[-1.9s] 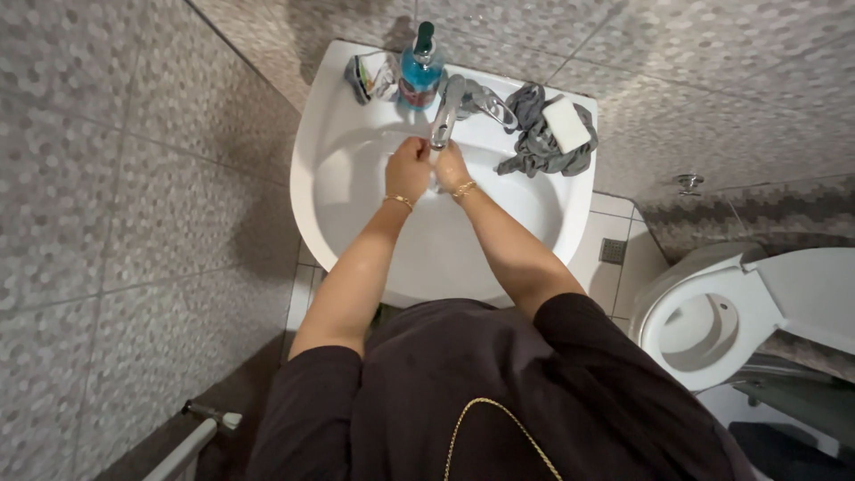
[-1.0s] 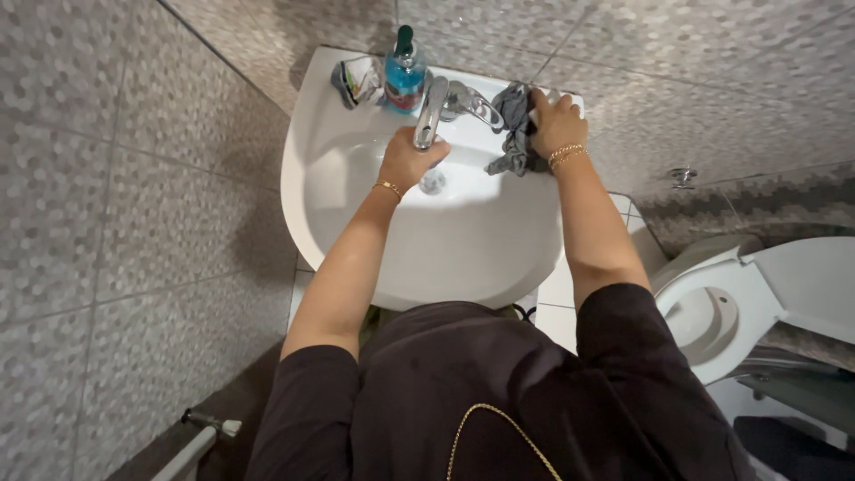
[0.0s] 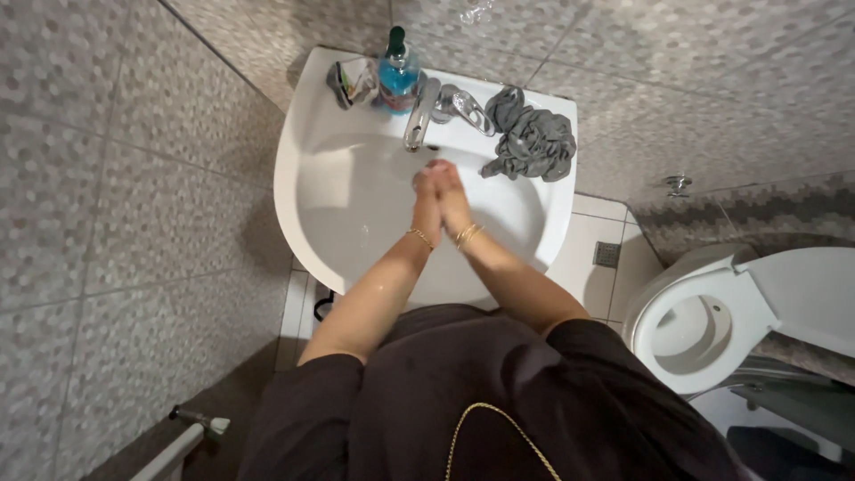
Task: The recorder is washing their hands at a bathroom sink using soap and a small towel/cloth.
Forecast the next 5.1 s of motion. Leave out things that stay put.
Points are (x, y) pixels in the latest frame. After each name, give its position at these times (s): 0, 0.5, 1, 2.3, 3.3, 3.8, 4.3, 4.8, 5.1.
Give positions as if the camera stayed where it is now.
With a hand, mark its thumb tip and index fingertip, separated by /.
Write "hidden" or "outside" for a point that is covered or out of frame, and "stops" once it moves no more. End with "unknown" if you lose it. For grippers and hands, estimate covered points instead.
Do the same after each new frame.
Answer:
white soap bar: (474, 169) (455, 174) (436, 179) hidden (583, 127) stops
white sock with green and dark trim: (414, 188) (398, 219) (434, 210) (431, 226) (445, 214) (444, 225) (453, 203) (448, 233) (447, 225)
left hand: (434, 170)/(436, 175) (390, 186)/(429, 184) (414, 186)/(438, 178) (430, 186)/(439, 188) (448, 189)/(458, 192) (438, 190)/(453, 192) (454, 200)/(459, 199) (447, 185)/(454, 194) (443, 197)/(455, 201)
right hand: (444, 169)/(436, 161) (410, 209)/(403, 191) (431, 171)/(434, 164) (430, 177)/(428, 171) (446, 197)/(460, 206) (439, 192)/(443, 189) (474, 161)/(472, 179) (432, 195)/(437, 200) (445, 198)/(452, 198)

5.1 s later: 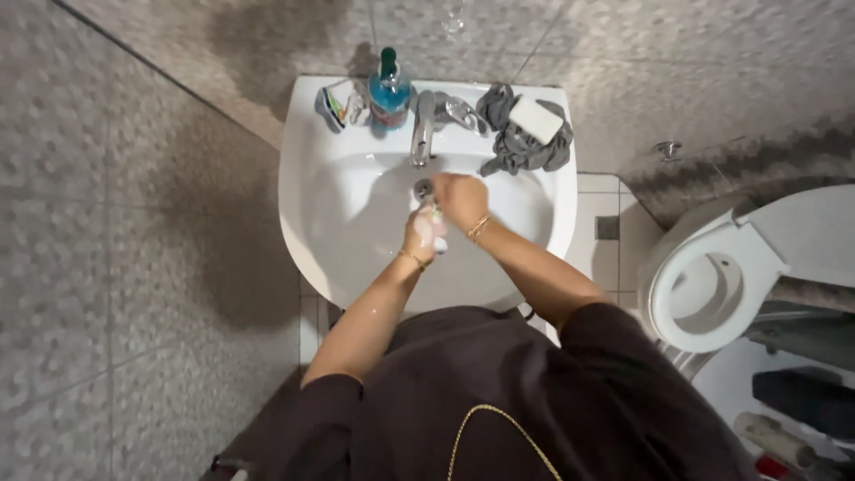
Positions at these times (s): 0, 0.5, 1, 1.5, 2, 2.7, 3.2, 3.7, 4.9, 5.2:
white sock with green and dark trim: (433, 230) (435, 219) (437, 212) (415, 208) (420, 202) (410, 209) (409, 207) (419, 197) (411, 196) (435, 175)
left hand: (425, 203)/(438, 205) (433, 197)/(439, 204) (438, 198)/(439, 201) (420, 182)/(431, 188) (416, 192)/(422, 182) (407, 172)/(419, 172) (413, 176)/(426, 170) (422, 175)/(435, 182) (415, 164)/(422, 168) (423, 165)/(439, 178)
right hand: (426, 204)/(433, 203) (431, 198)/(435, 199) (458, 160)/(442, 173) (396, 225)/(415, 220) (413, 214)/(420, 218) (414, 165)/(420, 183) (410, 188)/(422, 191) (421, 178)/(416, 165) (406, 179)/(418, 178) (439, 135)/(441, 147)

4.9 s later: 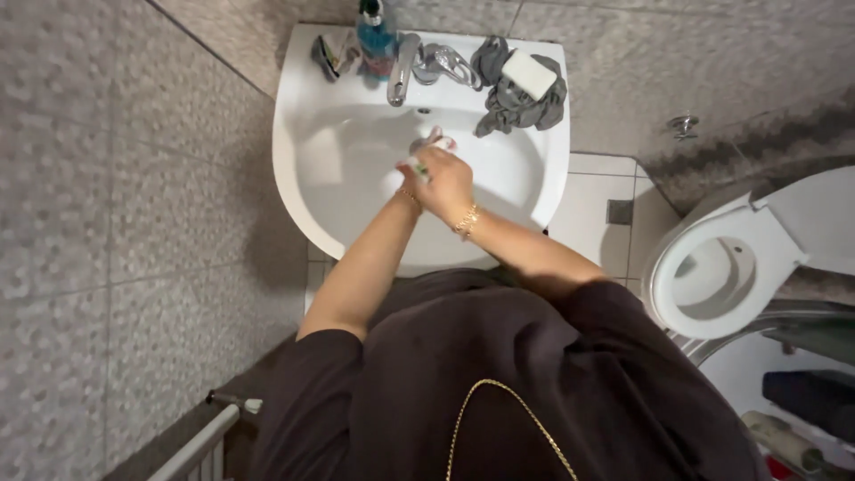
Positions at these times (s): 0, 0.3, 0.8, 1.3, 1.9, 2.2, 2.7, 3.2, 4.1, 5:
white sock with green and dark trim: (422, 166) (448, 144) (438, 163) (433, 179) (427, 183) (437, 151) (409, 136) (403, 138) (393, 142) (433, 169)
white sock with green and dark trim: (335, 56) (335, 56) (335, 56) (335, 56) (335, 56) (335, 56) (335, 56) (335, 56) (335, 56) (374, 117)
chrome faucet lever: (456, 67) (456, 67) (456, 67) (456, 67) (456, 67) (456, 67) (424, 63) (427, 63) (452, 82) (452, 82)
left hand: (428, 132)/(435, 136) (436, 132)/(452, 147) (439, 137)/(451, 146) (435, 152)/(446, 158) (431, 151)/(440, 156) (415, 136)/(431, 136) (419, 132)/(403, 137) (424, 110)/(429, 121) (391, 141)/(373, 127) (424, 146)/(407, 150)
right hand: (418, 147)/(430, 146) (454, 101)/(455, 114) (440, 115)/(448, 125) (430, 130)/(436, 142) (425, 144)/(443, 161) (446, 110)/(467, 122) (429, 74)/(445, 55) (423, 98)/(436, 70) (388, 145)/(401, 140) (432, 144)/(440, 154)

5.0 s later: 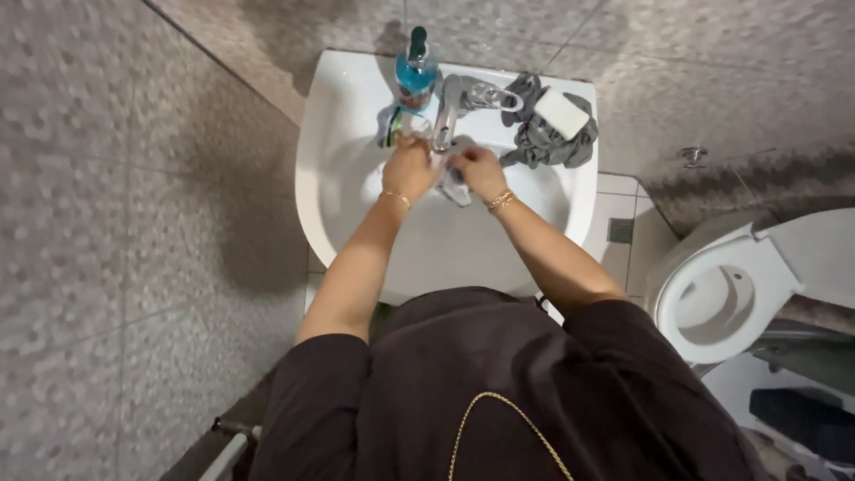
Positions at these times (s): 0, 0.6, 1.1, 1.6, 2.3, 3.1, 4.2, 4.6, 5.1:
white sock with green and dark trim: (452, 180) (440, 170) (439, 171) (436, 170) (436, 161) (432, 168) (438, 173) (440, 175) (417, 172)
white sock with green and dark trim: (402, 127) (422, 195) (422, 195) (422, 195) (422, 195) (422, 195) hidden hidden hidden
left hand: (445, 158)/(427, 161) (443, 174)/(431, 155) (437, 150)/(430, 147) (434, 147)/(436, 146) (430, 142)/(432, 143) (427, 151)/(431, 148) (452, 128)/(443, 131) (438, 141)/(432, 138) (452, 147)/(444, 130)
right hand: (452, 156)/(459, 166) (439, 153)/(433, 154) (455, 132)/(453, 129) (446, 171)/(445, 165) (471, 158)/(468, 162) (443, 154)/(440, 156) (437, 123)/(412, 132) (442, 143)/(426, 150) (453, 117)/(407, 127)

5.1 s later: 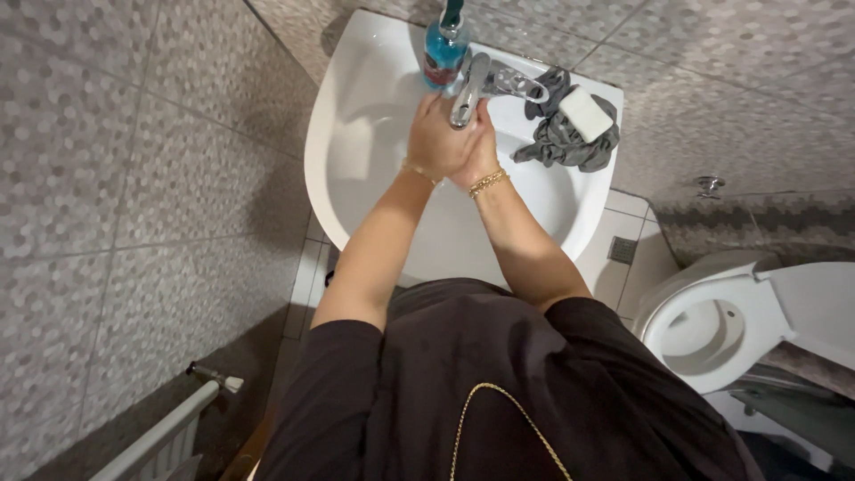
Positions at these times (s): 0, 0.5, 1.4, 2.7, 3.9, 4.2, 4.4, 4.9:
white sock with green and dark trim: (436, 150) (412, 141) (445, 152) (448, 153) (452, 140) (449, 146) (449, 144) (445, 153)
white sock with green and dark trim: hidden hidden (442, 174) (425, 186) hidden hidden hidden hidden
left hand: (483, 129)/(478, 109) (395, 112)/(382, 94) (427, 114)/(435, 130) (435, 142)/(435, 143) (445, 126)/(443, 108) (449, 136)/(434, 135) (437, 124)/(426, 119) (441, 140)/(435, 138)
right hand: (487, 99)/(437, 101) (417, 139)/(425, 139) (446, 128)/(443, 123) (445, 132)/(443, 125) (458, 129)/(454, 124) (451, 121)/(447, 126) (453, 120)/(454, 132) (444, 132)/(440, 131)

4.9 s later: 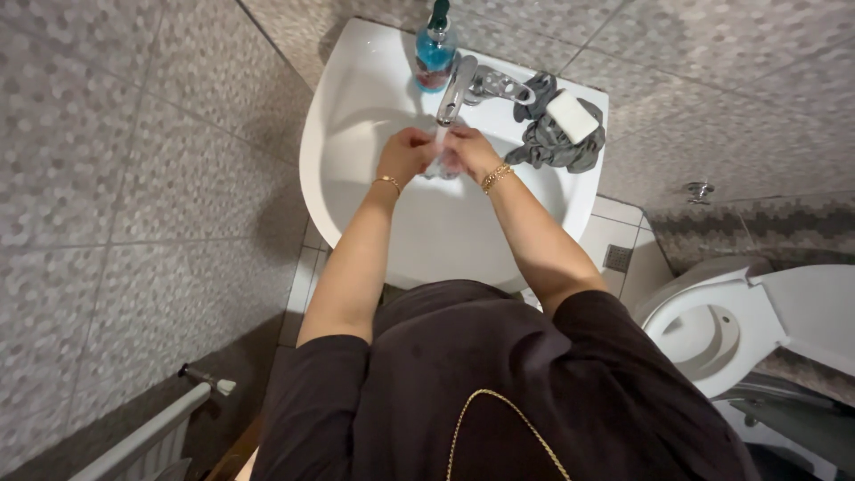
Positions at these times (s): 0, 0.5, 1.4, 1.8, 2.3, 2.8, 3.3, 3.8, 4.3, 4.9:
white sock with green and dark trim: (442, 158) (433, 142) (460, 140) (462, 150) (463, 162) (457, 161) (451, 160) (431, 152) (408, 142) (460, 144)
left hand: (437, 145)/(432, 143) (414, 141)/(410, 137) (474, 130)/(455, 112) (469, 116)/(460, 128) (466, 114)/(451, 111) (469, 119)/(462, 102) (429, 120)/(427, 105) (469, 127)/(461, 115) (381, 122)/(374, 127) (448, 155)/(437, 130)
right hand: (441, 137)/(437, 136) (444, 141)/(446, 145) (491, 120)/(444, 118) (472, 115)/(439, 117) (470, 127)/(436, 131) (469, 104)/(436, 110) (455, 141)/(443, 137) (468, 110)/(436, 114) (421, 149)/(433, 132) (463, 131)/(462, 121)

